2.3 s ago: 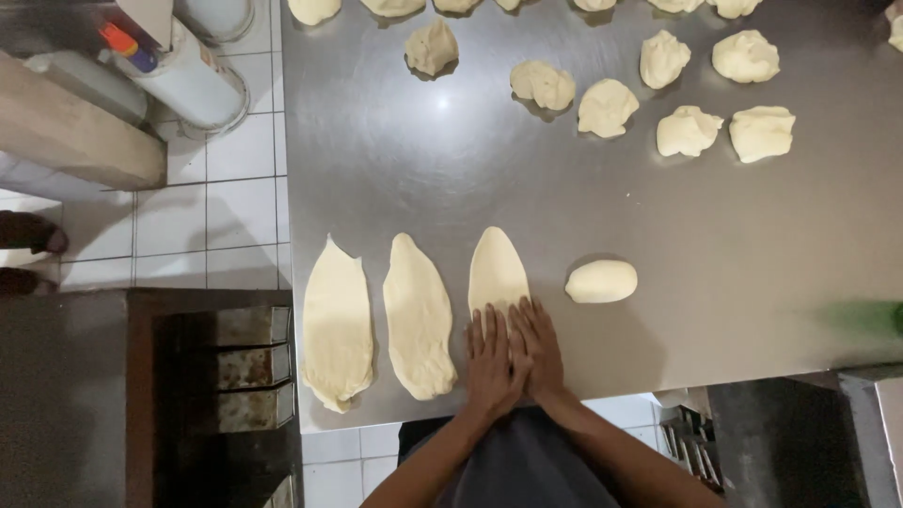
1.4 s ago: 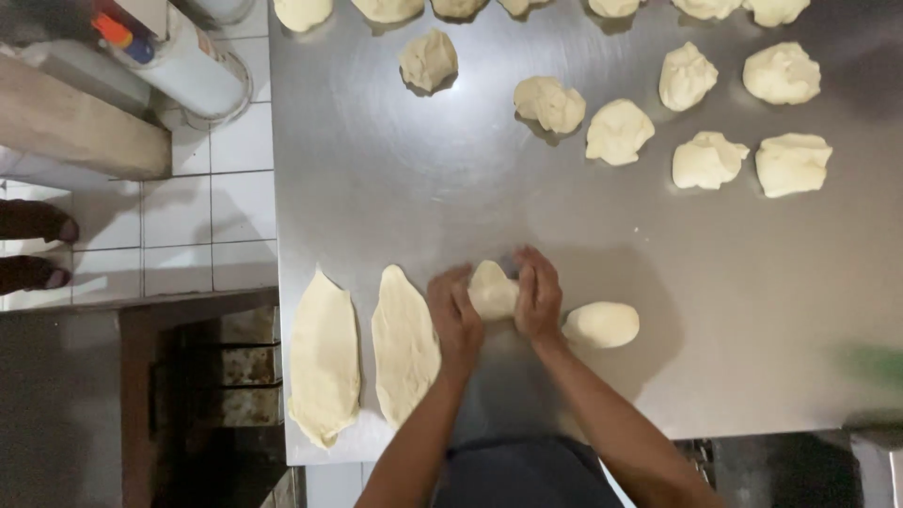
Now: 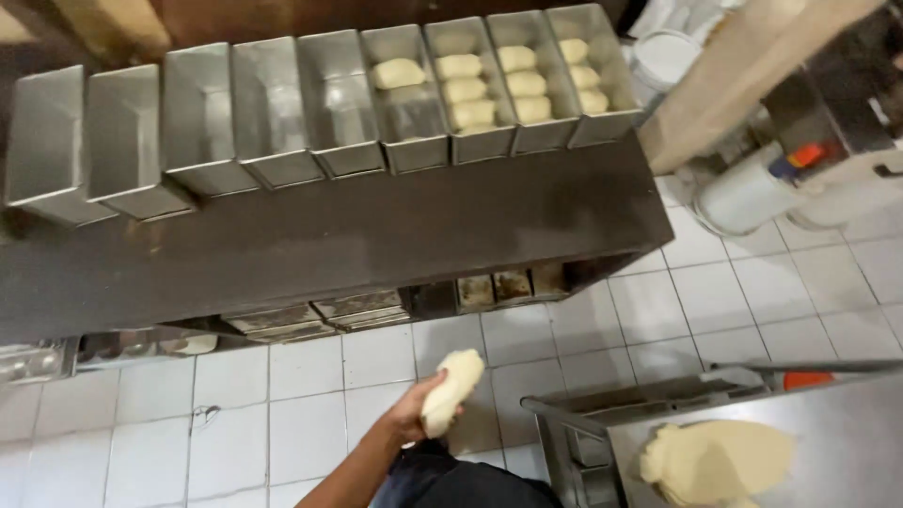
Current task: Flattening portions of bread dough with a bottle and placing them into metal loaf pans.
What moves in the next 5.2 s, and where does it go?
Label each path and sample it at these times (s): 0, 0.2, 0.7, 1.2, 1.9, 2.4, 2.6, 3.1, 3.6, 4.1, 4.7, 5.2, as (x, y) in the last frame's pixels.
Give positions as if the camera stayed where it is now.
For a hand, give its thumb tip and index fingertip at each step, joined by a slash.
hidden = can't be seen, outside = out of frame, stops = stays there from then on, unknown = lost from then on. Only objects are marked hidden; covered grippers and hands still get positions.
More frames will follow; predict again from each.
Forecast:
portion of bread dough: hidden (560, 324) (403, 105) (392, 116) (397, 107) stops
portion of bread dough: (451, 392) (321, 351) (284, 388) (325, 248) (393, 84) (394, 101) (392, 76) stops
left hand: (446, 370)/(470, 379) (312, 340)/(349, 337) (257, 394)/(281, 367) (304, 250)/(324, 247) (330, 204)/(317, 191) (311, 339)/(300, 340) (327, 290)/(317, 287) (415, 349)/(423, 331) outside outside outside outside
right hand: (665, 471)/(663, 434) (550, 325)/(551, 297) (402, 118)/(396, 94) (378, 128)/(373, 99) (394, 85)/(389, 72) (398, 105)/(381, 87) (388, 103)/(386, 80) (474, 380)/(479, 365) outside outside outside outside

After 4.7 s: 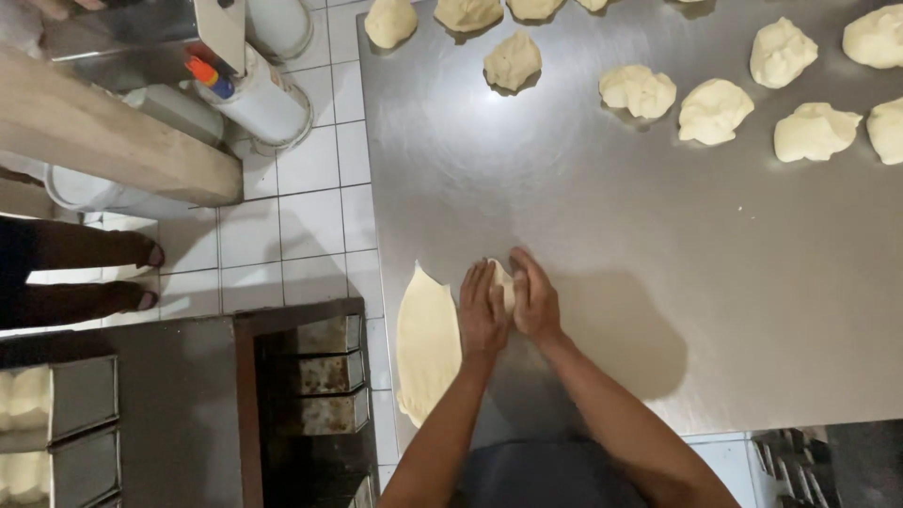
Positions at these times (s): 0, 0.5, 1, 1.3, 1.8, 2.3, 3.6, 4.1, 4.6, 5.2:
portion of bread dough: (501, 286) (500, 262) (494, 240) (533, 286) (531, 301) (531, 301) (531, 301) (523, 306) (304, 499) outside
portion of bread dough: (426, 343) (426, 343) (426, 343) (426, 343) (429, 349) (432, 326) (426, 262) (440, 268) outside outside
left hand: (498, 286)/(489, 264) (479, 236)/(480, 224) (481, 233)/(483, 226) (523, 280)/(513, 267) (427, 453)/(417, 390) (442, 427)/(412, 368) (392, 244)/(398, 234) (418, 290)/(411, 265) outside outside
right hand: (518, 270)/(517, 249) (513, 223)/(505, 215) (507, 220)/(499, 230) (550, 267)/(539, 272) (435, 438)/(427, 394) (418, 407)/(417, 372) (417, 233)/(415, 222) (516, 343)/(500, 283) (408, 323)/(393, 299) outside

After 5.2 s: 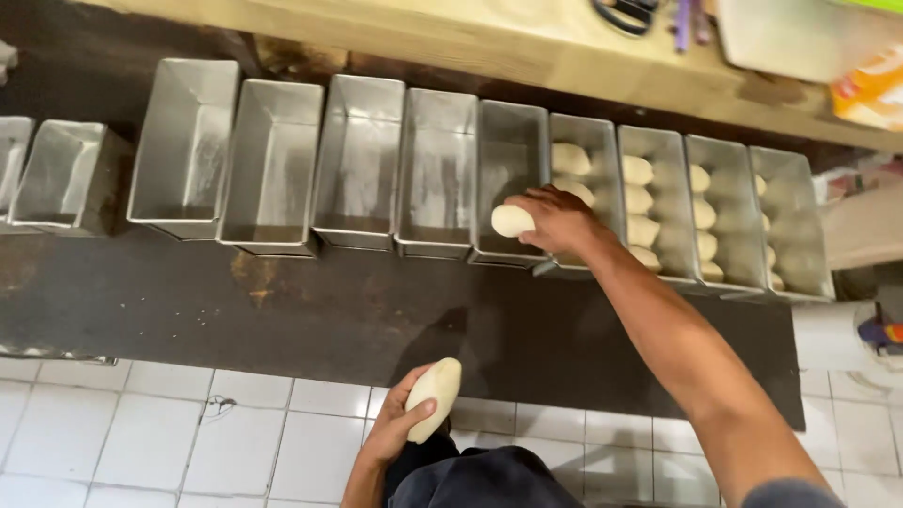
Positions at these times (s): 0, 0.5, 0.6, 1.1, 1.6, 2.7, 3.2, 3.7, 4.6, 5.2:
portion of bread dough: (515, 220) (501, 243) (505, 243) (505, 243) (505, 243) hidden hidden hidden hidden hidden
portion of bread dough: (433, 398) (390, 339) (422, 283) (519, 152) hidden hidden hidden hidden hidden hidden
left hand: (436, 402)/(442, 369) (393, 340)/(388, 313) (426, 298)/(403, 261) (458, 258)/(458, 226) (389, 369)/(378, 345) unknown
right hand: (525, 243)/(510, 204) (496, 238)/(499, 215) (476, 257)/(477, 239) (509, 163)/(528, 126) (511, 140)/(512, 127) outside outside outside outside outside

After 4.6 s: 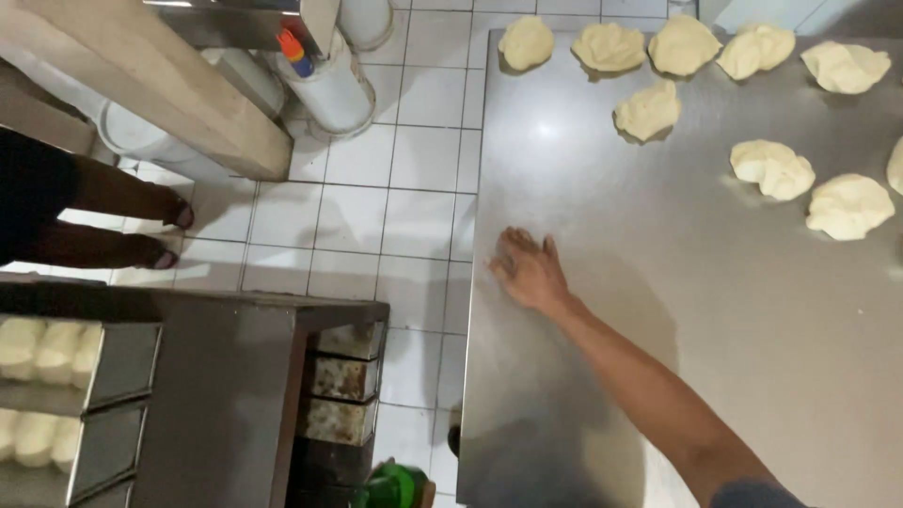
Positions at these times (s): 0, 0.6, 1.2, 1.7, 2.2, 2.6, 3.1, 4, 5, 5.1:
green glass bottle: hidden hidden outside outside (577, 427) (590, 328) (588, 322) (579, 434) (459, 359) (440, 385)
portion of bread dough: (525, 44) (524, 36) (558, 398) (527, 451) (526, 407) (531, 395) (519, 374) (524, 399) (519, 379) (519, 379)
portion of bread dough: (608, 48) (608, 48) (608, 48) hidden hidden hidden hidden hidden (602, 70) (606, 75)
right hand: (493, 255)/(507, 229) (531, 61)/(533, 38) (575, 394)/(573, 364) (515, 494)/(530, 444) (552, 385)/(549, 371) (557, 355)/(553, 344) (541, 273)/(552, 288) (547, 385)/(553, 350) (606, 57)/(606, 39) (623, 62)/(613, 53)

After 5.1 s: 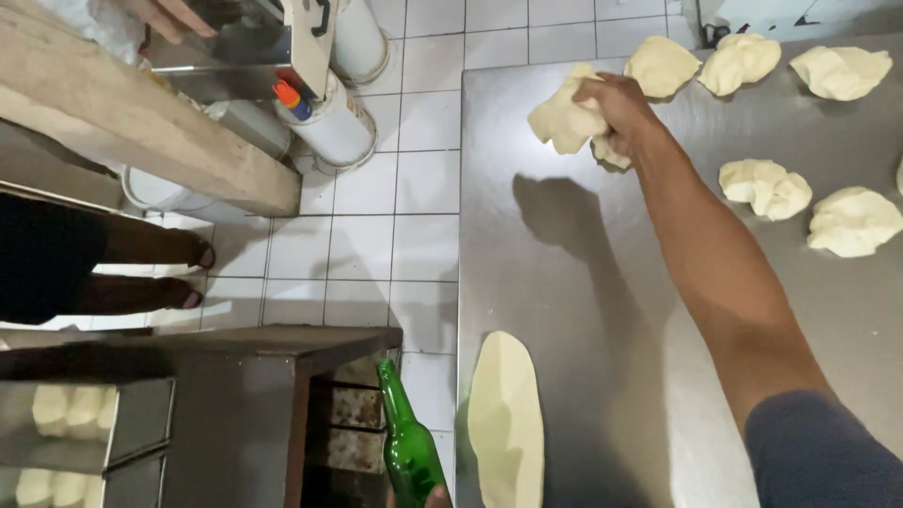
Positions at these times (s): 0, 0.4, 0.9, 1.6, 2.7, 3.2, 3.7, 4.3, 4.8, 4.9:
green glass bottle: (409, 444) (412, 504) outside (654, 440) outside (621, 413) (609, 295) (524, 414) outside outside
portion of bread dough: (570, 110) (636, 472) (613, 493) (621, 462) (601, 411) (605, 438) (597, 419) stops
portion of bread dough: (660, 66) (660, 66) (660, 66) (660, 66) (660, 66) (660, 66) (660, 66) (703, 77) outside outside
left hand: (439, 466)/(414, 442) outside outside (635, 422)/(625, 395) outside/(612, 472) (618, 463)/(600, 415) (614, 343)/(567, 298) (563, 403)/(525, 369) outside outside
right hand: (580, 102)/(572, 91) (694, 461)/(636, 422) outside/(597, 484) (648, 410)/(648, 403) outside/(644, 490) (630, 440)/(624, 399) (680, 110)/(694, 82) (734, 68)/(714, 63) outside/(894, 507) outside

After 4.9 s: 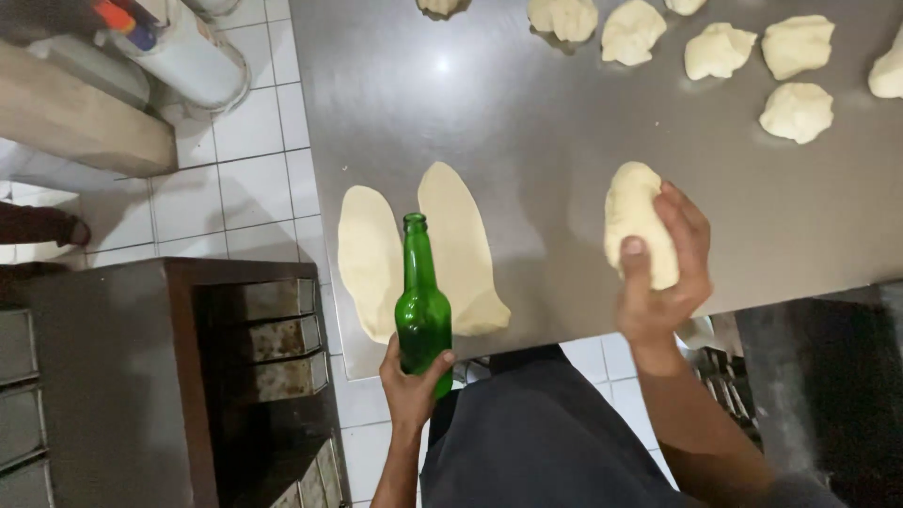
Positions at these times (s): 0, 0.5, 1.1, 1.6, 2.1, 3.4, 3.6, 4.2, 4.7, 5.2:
green glass bottle: (422, 310) (574, 263) (569, 172) (571, 165) (585, 303) (481, 190) (476, 253) (586, 308) (685, 237) (667, 170)
portion of bread dough: (638, 223) (547, 255) (561, 236) (543, 208) (539, 235) stops
portion of bread dough: hidden hidden hidden hidden hidden outside (661, 59) (699, 256) (691, 223) (703, 176)
left hand: (454, 352)/(426, 327) (560, 298)/(554, 251) (553, 186)/(534, 163) (542, 146)/(510, 132) (560, 334)/(554, 305) (513, 206)/(482, 199) (505, 278)/(482, 268) (608, 349)/(572, 321) (678, 258)/(668, 210) (657, 177)/(637, 158)
right hand: (622, 238)/(631, 205) (601, 270)/(602, 251) (577, 176)/(571, 161) (562, 161)/(563, 153) (590, 332)/(575, 281) outside (709, 58)/(646, 51) (660, 280)/(677, 236) (695, 239)/(687, 221) (676, 170)/(669, 155)

